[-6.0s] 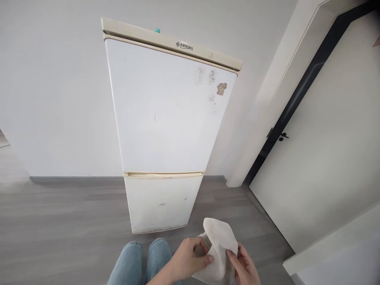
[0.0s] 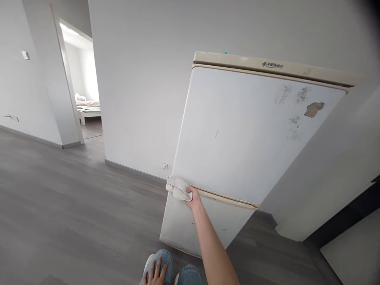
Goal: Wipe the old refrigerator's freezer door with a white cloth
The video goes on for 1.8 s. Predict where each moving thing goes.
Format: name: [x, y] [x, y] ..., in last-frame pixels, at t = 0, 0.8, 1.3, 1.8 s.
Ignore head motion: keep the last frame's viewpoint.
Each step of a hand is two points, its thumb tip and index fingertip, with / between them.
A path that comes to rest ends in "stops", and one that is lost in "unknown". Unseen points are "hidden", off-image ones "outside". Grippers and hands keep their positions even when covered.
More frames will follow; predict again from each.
white cloth: [179, 188] [177, 189] [177, 189] [177, 223]
left hand: outside/[167, 263] outside/[167, 262] stops
right hand: [187, 191]/[186, 185] [186, 192]/[187, 184] [187, 191]/[187, 183] [187, 217]/[189, 213]

